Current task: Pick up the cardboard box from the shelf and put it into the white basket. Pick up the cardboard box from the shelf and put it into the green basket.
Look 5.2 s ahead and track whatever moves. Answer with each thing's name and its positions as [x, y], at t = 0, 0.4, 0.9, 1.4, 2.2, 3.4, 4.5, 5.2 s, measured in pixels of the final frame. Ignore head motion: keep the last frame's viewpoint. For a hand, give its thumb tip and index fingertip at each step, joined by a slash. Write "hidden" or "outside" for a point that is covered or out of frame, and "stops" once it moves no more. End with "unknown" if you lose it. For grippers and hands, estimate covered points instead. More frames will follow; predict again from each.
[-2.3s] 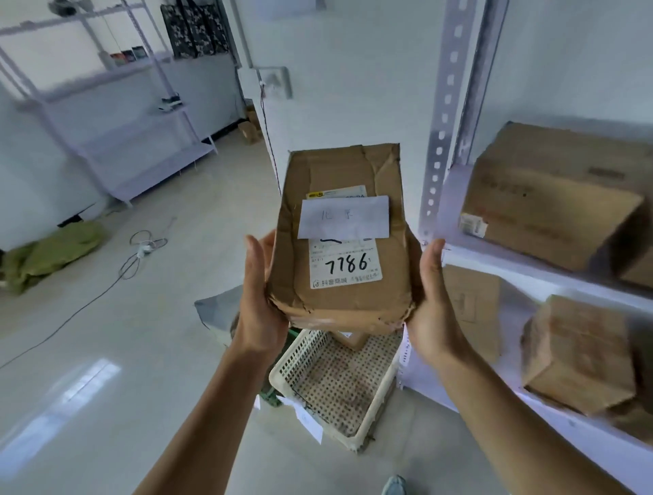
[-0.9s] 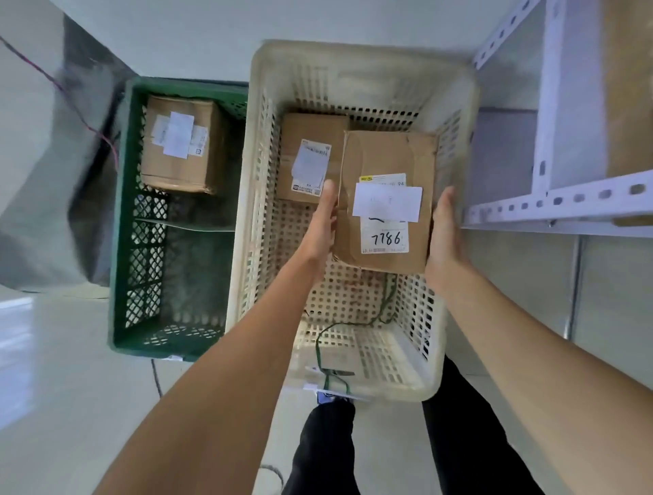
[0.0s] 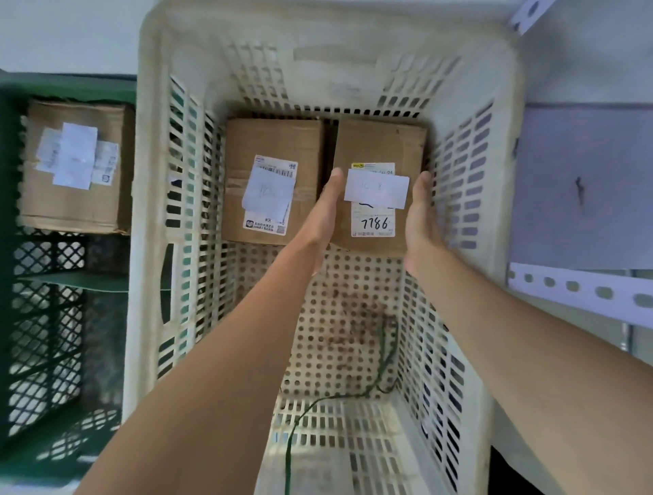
left hand: [342, 163]/[359, 177] [347, 162]/[344, 176] unknown
right hand: [426, 173]/[420, 187] [422, 160]/[425, 169] unknown

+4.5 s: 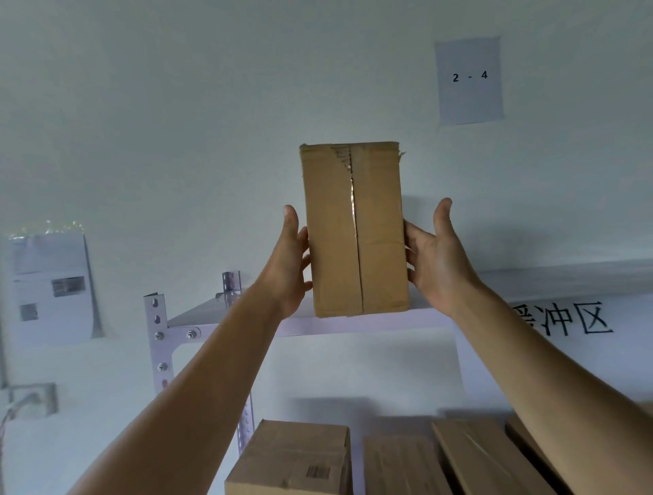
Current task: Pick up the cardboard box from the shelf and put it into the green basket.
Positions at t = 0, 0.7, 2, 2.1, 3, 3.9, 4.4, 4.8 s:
tall taped cardboard box with white label: [355, 229] [351, 215] [337, 218] [333, 224] outside outside outside outside
left hand: [289, 205]/[327, 222] [270, 199]/[334, 212] [247, 221]/[308, 219] [239, 225]/[303, 222] outside/[108, 481] outside outside outside
right hand: [445, 200]/[380, 212] [446, 200]/[390, 224] [427, 220]/[376, 212] [427, 228]/[375, 218] outside/[237, 460] outside outside outside

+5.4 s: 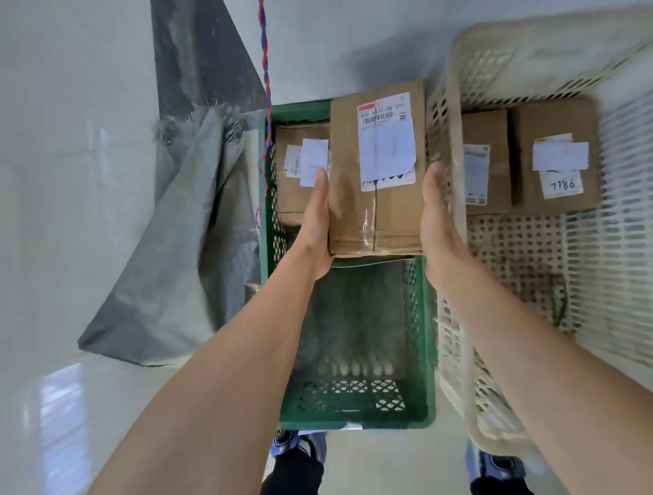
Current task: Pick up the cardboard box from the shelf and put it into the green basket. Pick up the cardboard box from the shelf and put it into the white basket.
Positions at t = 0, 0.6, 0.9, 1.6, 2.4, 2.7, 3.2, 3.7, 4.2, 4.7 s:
tall taped cardboard box with white label: [377, 170] [380, 172] [379, 166] [377, 165] [399, 170] [399, 170] [399, 170] hidden hidden hidden
left hand: [322, 169]/[358, 184] [345, 159]/[369, 174] [339, 154]/[352, 161] [366, 161]/[367, 157] [342, 60]/[354, 88] unknown
right hand: [437, 163]/[436, 165] [430, 151]/[428, 160] [414, 179]/[428, 163] [387, 166]/[390, 156] outside/[627, 47] unknown

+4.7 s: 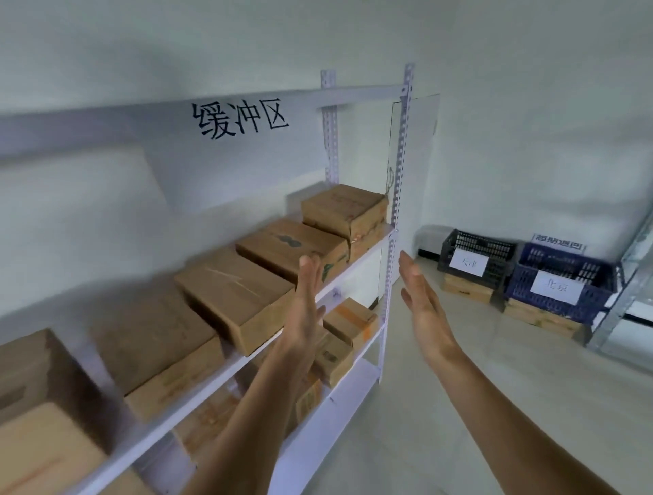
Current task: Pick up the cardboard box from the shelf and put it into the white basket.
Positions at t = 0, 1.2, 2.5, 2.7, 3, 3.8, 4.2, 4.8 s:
square cardboard box with red print: [345, 216] [345, 216] [364, 207] [364, 206] [362, 202] [364, 198] [373, 187] [377, 280]
left hand: [307, 253]/[317, 255] [320, 194]/[333, 205] [345, 191]/[332, 211] [343, 191]/[340, 203] [335, 189]/[350, 200] [355, 199]/[345, 204] [369, 201]/[352, 203] [395, 356]/[359, 316]
right hand: [412, 268]/[398, 250] [369, 164]/[359, 183] [395, 167]/[372, 183] [396, 166]/[373, 183] [395, 166]/[374, 184] [402, 177]/[378, 182] [419, 161]/[390, 168] [430, 221]/[405, 244]

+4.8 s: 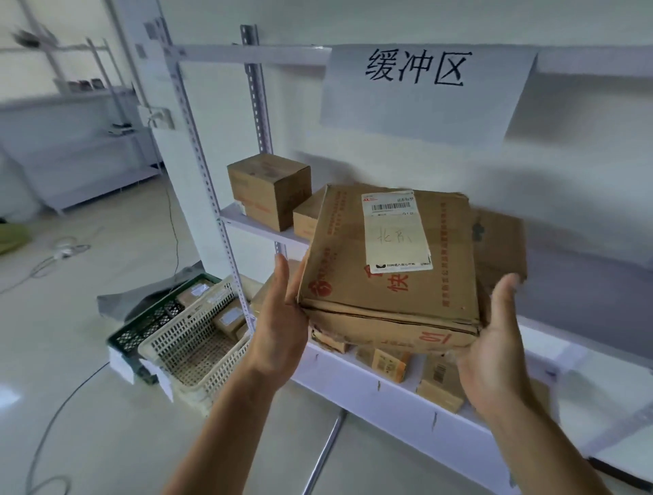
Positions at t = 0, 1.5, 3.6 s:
square cardboard box with red print: [391, 265] [126, 284] [211, 340]
left hand: [279, 259]/[328, 251] [69, 259]/[99, 276] [199, 330]/[200, 334]
right hand: [505, 277]/[438, 262] [157, 268]/[147, 273] [226, 331]/[228, 345]

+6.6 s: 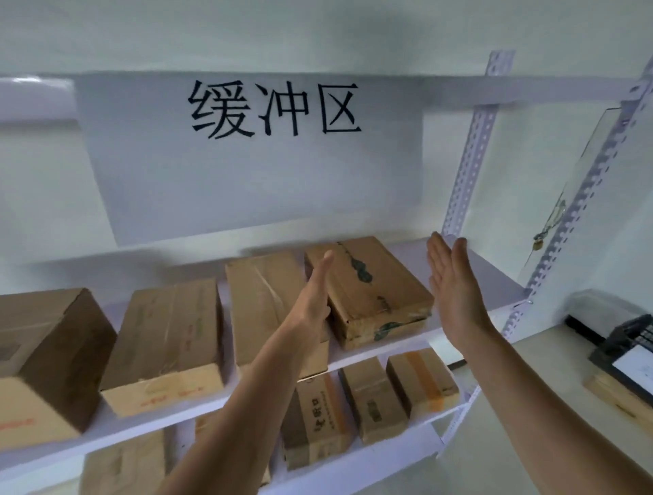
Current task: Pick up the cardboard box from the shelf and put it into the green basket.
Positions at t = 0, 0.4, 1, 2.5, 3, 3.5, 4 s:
flat cardboard box with green leaf tape: [369, 289] [369, 289] [367, 248] [383, 304] [393, 292] [382, 308] outside
left hand: [336, 250]/[329, 260] [340, 260]/[336, 279] [318, 234]/[321, 250] [339, 284]/[349, 294] [348, 290]/[371, 278] [291, 349]/[318, 313] unknown
right hand: [454, 239]/[427, 233] [424, 229]/[404, 243] [440, 208]/[405, 223] [447, 260]/[413, 273] [467, 257]/[424, 263] [501, 275]/[437, 269] outside

